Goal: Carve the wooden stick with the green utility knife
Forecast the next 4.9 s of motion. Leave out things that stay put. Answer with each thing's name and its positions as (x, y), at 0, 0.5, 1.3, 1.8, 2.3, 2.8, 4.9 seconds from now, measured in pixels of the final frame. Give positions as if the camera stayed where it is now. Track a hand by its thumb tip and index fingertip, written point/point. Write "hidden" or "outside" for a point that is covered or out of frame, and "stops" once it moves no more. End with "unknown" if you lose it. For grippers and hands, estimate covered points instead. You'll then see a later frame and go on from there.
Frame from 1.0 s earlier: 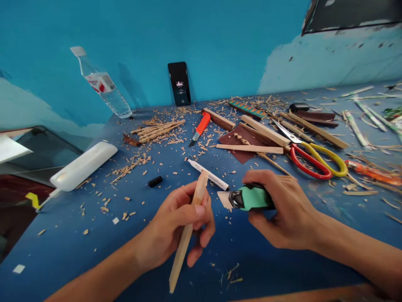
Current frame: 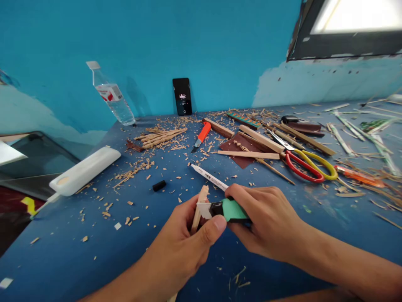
wooden stick with black markings: (190, 242) (197, 235) (201, 236) (202, 246) (212, 241) (200, 231) hidden
green utility knife: (229, 211) (231, 215) (235, 226) (228, 198) (241, 197) (249, 221) (253, 216)
left hand: (227, 212)/(217, 218) (236, 222)/(215, 236) (237, 232)/(210, 248) (234, 199)/(222, 220) (263, 211)/(238, 219) (220, 195)/(218, 207) unknown
right hand: (232, 213)/(232, 210) (234, 223)/(234, 219) (240, 225)/(238, 224) (244, 206)/(234, 194) (252, 202)/(244, 194) (249, 224)/(246, 209) (254, 221)/(255, 229)

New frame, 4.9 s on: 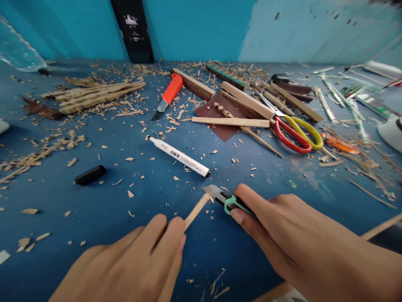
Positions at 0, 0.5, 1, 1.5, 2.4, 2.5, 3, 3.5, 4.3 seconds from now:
wooden stick with black markings: hidden hidden (187, 219) (189, 217) hidden hidden hidden hidden (255, 242)
green utility knife: (232, 204) (231, 201) (234, 203) (237, 210) hidden hidden (300, 202) (300, 213) (263, 190)
right hand: (234, 213)/(234, 218) (249, 234)/(226, 221) (229, 210)/(229, 207) (224, 210)/(240, 231) unknown

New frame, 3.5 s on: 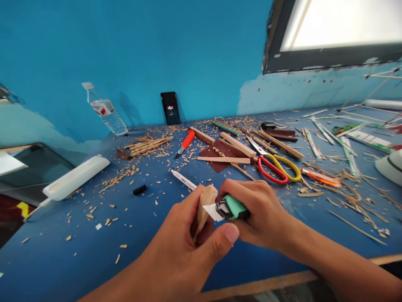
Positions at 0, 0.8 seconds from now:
green utility knife: (231, 208) (223, 200)
left hand: (239, 228)/(213, 229) (220, 204)/(208, 220)
right hand: (229, 212)/(229, 210) (225, 194)/(222, 192)

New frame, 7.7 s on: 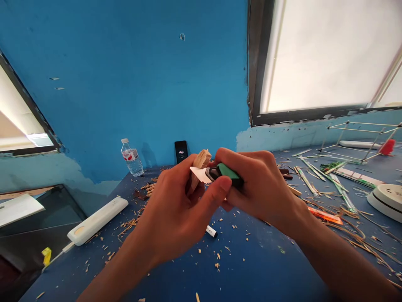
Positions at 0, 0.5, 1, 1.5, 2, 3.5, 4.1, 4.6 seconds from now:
wooden stick with black markings: (195, 174) (198, 174) (200, 174) (194, 183) (195, 170) (184, 175) (174, 203) (202, 169)
green utility knife: (222, 174) (222, 169) (217, 162) (228, 160) (223, 171) (236, 159) (251, 168) (231, 171)
left hand: (227, 176)/(210, 193) (224, 172)/(200, 195) (219, 161)/(205, 186) (232, 179)/(202, 185) (223, 172)/(193, 189) (193, 184)/(179, 183) (201, 174)/(208, 190) (205, 165)/(213, 184)
right hand: (225, 182)/(228, 183) (218, 178)/(226, 174) (219, 160)/(219, 160) (214, 166)/(224, 167) (214, 182)/(222, 185) (206, 181)/(212, 173) (231, 170)/(246, 176) (226, 175)/(240, 177)

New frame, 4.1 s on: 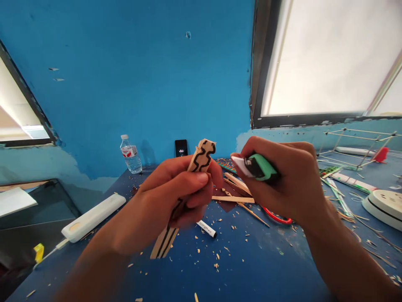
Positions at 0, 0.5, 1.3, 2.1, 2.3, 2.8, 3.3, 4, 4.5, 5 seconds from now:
wooden stick with black markings: (183, 200) (211, 166) (212, 194) (208, 206) (208, 203) (210, 178) (212, 176) (207, 196) (208, 174) (205, 177)
green utility knife: (259, 168) (238, 170) (234, 183) (224, 167) (226, 167) (228, 173) (228, 173) (218, 164) (252, 153) (254, 155)
left hand: (211, 171)/(218, 187) (215, 162)/(222, 182) (250, 203)/(234, 196) (240, 177)/(217, 193) (243, 183)/(223, 192) (246, 188)/(221, 195) (240, 179)/(221, 194) (229, 165)/(212, 186) (240, 179)/(218, 183) unknown
right hand: (238, 169)/(254, 176) (233, 175)/(247, 176) (237, 186)/(251, 182) (227, 165)/(235, 170) (227, 168)/(232, 169) (229, 179)/(237, 180) (225, 181)/(234, 181) (220, 164)/(222, 165) (217, 162)/(225, 164) (221, 163)/(223, 166)

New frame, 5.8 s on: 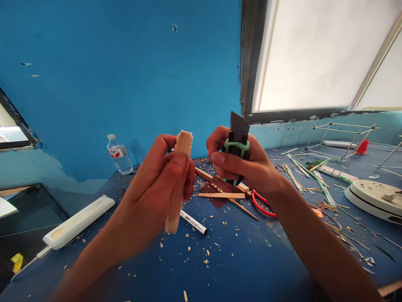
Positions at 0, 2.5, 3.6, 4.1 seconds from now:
wooden stick with black markings: (178, 181) (181, 258) hidden hidden
green utility knife: (236, 151) outside (210, 301) outside
left hand: (188, 153)/(192, 161) outside unknown
right hand: (208, 160)/(215, 156) outside outside/(200, 298) outside

